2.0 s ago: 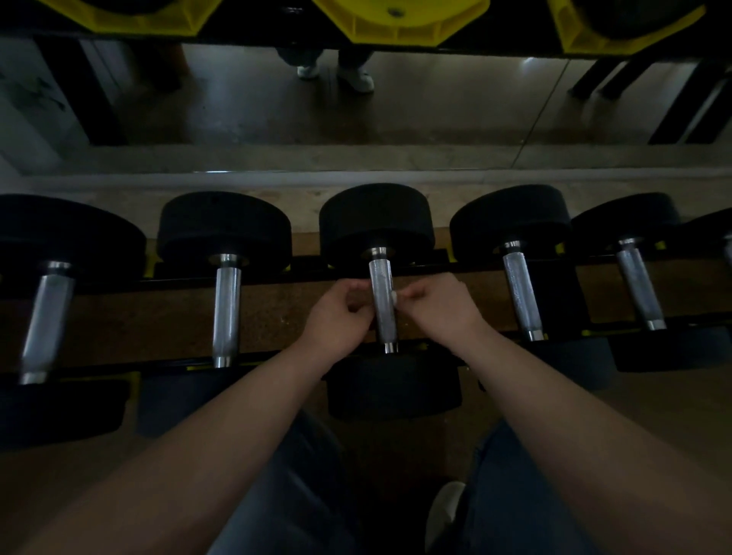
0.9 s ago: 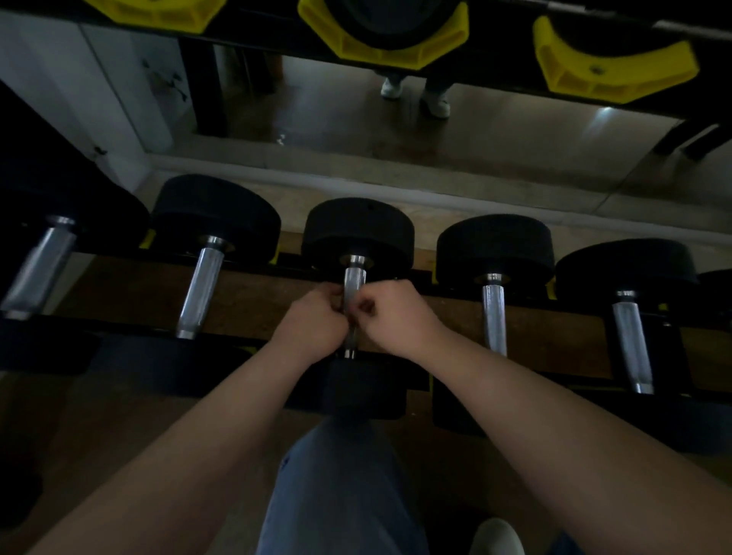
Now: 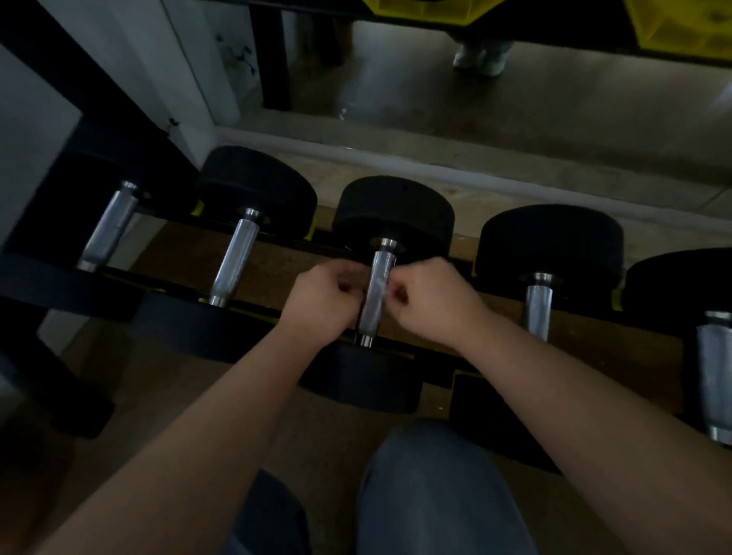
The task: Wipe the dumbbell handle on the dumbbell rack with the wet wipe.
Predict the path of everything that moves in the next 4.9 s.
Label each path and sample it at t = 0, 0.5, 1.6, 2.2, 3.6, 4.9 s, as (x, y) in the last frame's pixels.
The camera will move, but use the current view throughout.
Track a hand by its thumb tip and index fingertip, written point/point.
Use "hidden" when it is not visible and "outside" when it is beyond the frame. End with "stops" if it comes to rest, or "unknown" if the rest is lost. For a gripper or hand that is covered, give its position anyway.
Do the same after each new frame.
small white wet wipe: (387, 291) (364, 309) (360, 288) (365, 266) (392, 267) (385, 331)
left hand: (358, 285)/(370, 267) (355, 295)/(367, 278) (359, 288)/(364, 296) (357, 282)/(364, 282) (346, 291)/(368, 285) (358, 282)/(368, 289)
right hand: (384, 295)/(387, 303) (365, 309)/(370, 315) (366, 286)/(366, 286) (372, 263)/(372, 258) (393, 264)/(389, 264) (385, 327)/(380, 318)

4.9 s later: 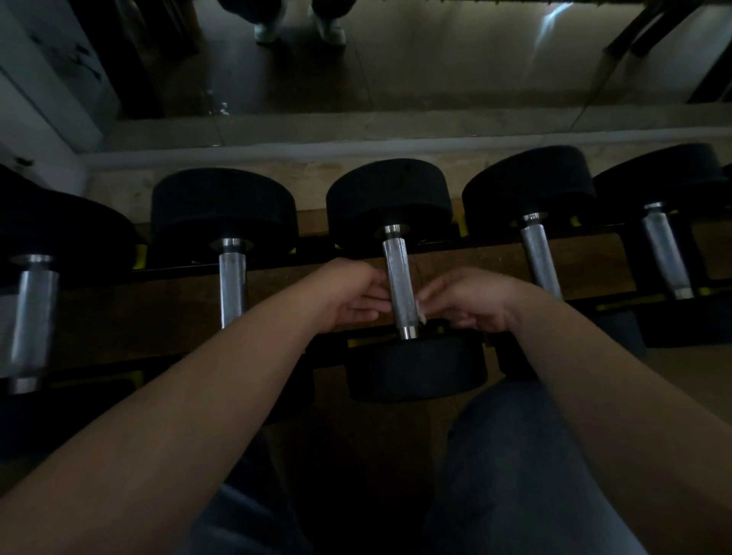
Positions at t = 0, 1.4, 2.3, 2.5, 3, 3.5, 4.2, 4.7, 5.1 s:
small white wet wipe: (421, 315) (405, 258) (385, 274) hidden hidden hidden hidden (398, 329) (377, 313)
left hand: (382, 278)/(394, 281) (401, 261)/(406, 243) (384, 263)/(389, 260) (386, 318)/(393, 316) (388, 299)/(403, 290) (382, 261)/(392, 253) (402, 313)/(401, 308) (403, 324)/(401, 319) (412, 273)/(415, 268)
right hand: (420, 311)/(410, 305) (409, 245)/(402, 241) (413, 264)/(407, 258) (414, 265)/(408, 261) (418, 269)/(410, 264) (429, 267)/(413, 264) (427, 269)/(412, 266) (425, 271)/(412, 268) (431, 268)/(417, 264)

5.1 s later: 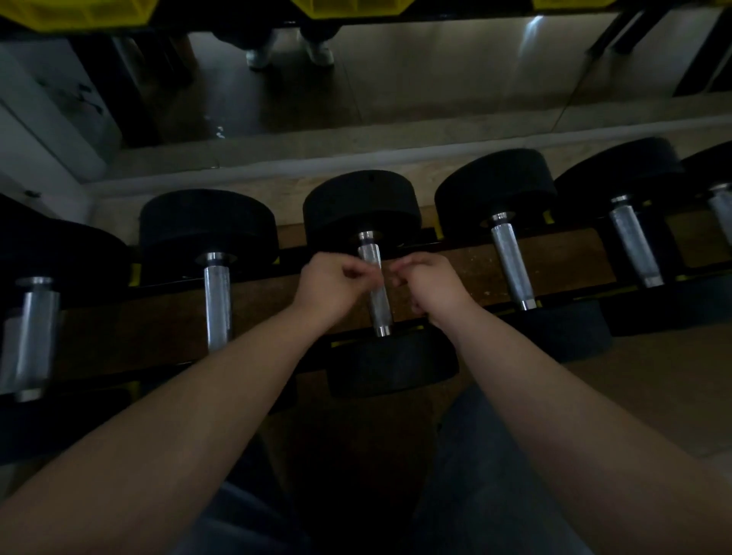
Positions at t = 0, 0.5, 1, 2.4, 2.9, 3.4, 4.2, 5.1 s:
small white wet wipe: (351, 315) (321, 294) (221, 284) hidden hidden (248, 325) (267, 308) (285, 320)
left hand: (383, 275)/(385, 270) (323, 281)/(324, 274) (210, 280)/(208, 275) (175, 334)/(197, 323) (173, 332)/(195, 322) (180, 329)/(205, 315) stops
right hand: (403, 270)/(388, 267) (320, 282)/(311, 268) (231, 276)/(225, 277) (203, 274)/(204, 279) (207, 329)/(204, 336) (217, 339)/(208, 338) (239, 286)/(228, 284) (250, 311)/(237, 304)

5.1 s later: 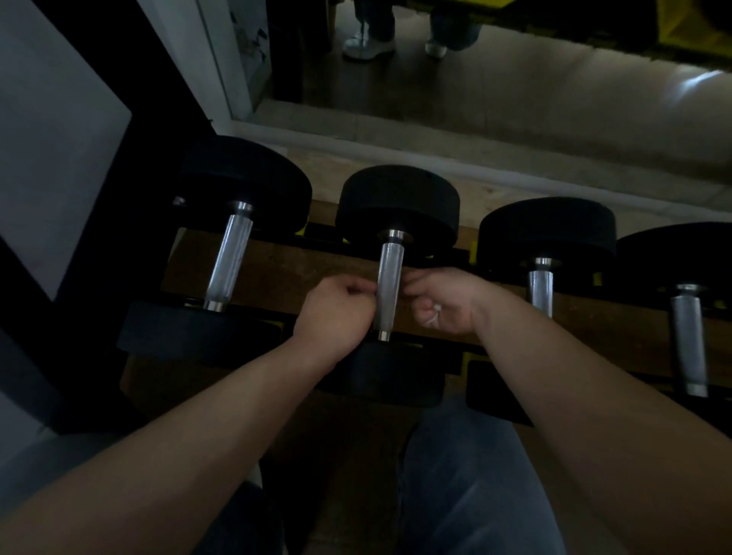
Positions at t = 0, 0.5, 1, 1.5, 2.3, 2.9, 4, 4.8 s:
small white wet wipe: (433, 316) (436, 317) (404, 283) (397, 307) (390, 306) (385, 305) (378, 308) (373, 299)
left hand: (373, 296)/(384, 288) (377, 295)/(385, 288) (378, 295)/(384, 284) (382, 295)/(383, 285) (378, 293)/(383, 285) (378, 289)/(387, 274) (379, 304)/(382, 300) (377, 298)/(381, 297)
right hand: (403, 296)/(389, 284) (403, 303)/(389, 295) (403, 287)/(397, 284) (397, 303)/(393, 310) (395, 310)/(395, 317) (387, 305)/(387, 304) (390, 284)/(397, 260) (391, 284)/(400, 260)

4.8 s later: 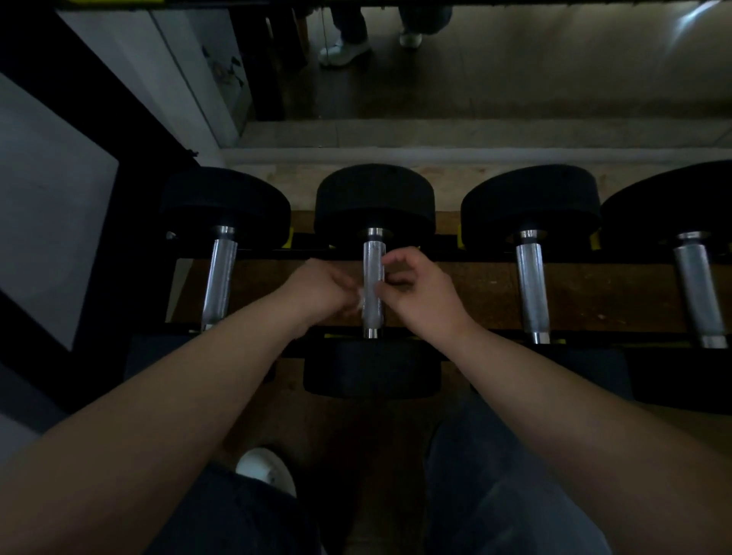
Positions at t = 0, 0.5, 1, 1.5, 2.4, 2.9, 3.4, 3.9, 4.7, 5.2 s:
small white wet wipe: (360, 299) (357, 304) hidden hidden hidden (361, 276) (370, 254) (375, 253) (363, 248) (361, 251)
left hand: (364, 297)/(367, 296) (357, 304)/(362, 302) (368, 277)/(378, 274) (368, 281)/(382, 277) (361, 317)/(372, 315) (362, 275)/(366, 267) (367, 245)/(370, 239) (370, 245)/(372, 240) (348, 264)/(351, 238) (343, 266)/(354, 248)
right hand: (374, 282)/(379, 257) (376, 280)/(381, 257) (379, 276)/(380, 256) (384, 271)/(379, 252) (396, 261)/(383, 249) (382, 275)/(386, 252) (383, 277)/(385, 248) (378, 277)/(376, 243) (366, 243)/(361, 242) (362, 247)/(366, 249)

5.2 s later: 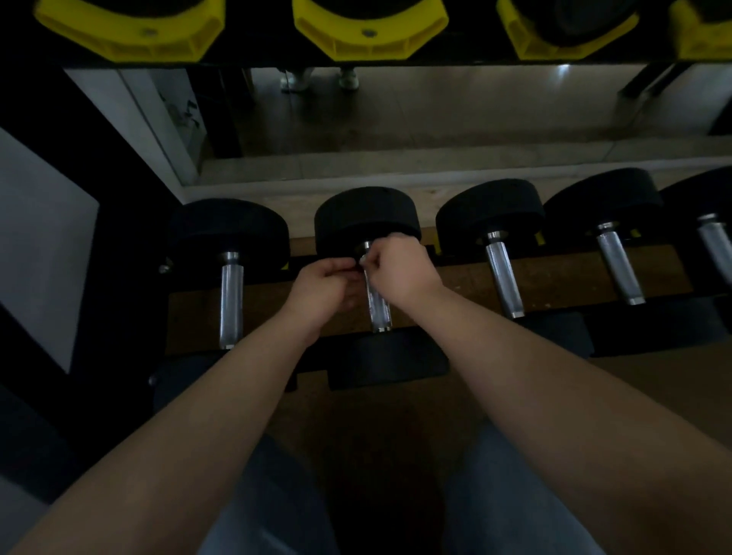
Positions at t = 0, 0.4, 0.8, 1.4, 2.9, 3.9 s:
small white wet wipe: (364, 261) (297, 272) (220, 276) (216, 279) (230, 287) (237, 282)
left hand: (352, 275)/(358, 259) (292, 264)/(298, 253) (217, 274)/(213, 265) (211, 283)/(218, 275) (216, 287)/(225, 280) (216, 288)/(225, 281)
right hand: (366, 257)/(367, 260) (298, 271)/(302, 275) (220, 277)/(217, 266) (219, 273)/(218, 275) (234, 290)/(225, 283) (238, 279)/(229, 286)

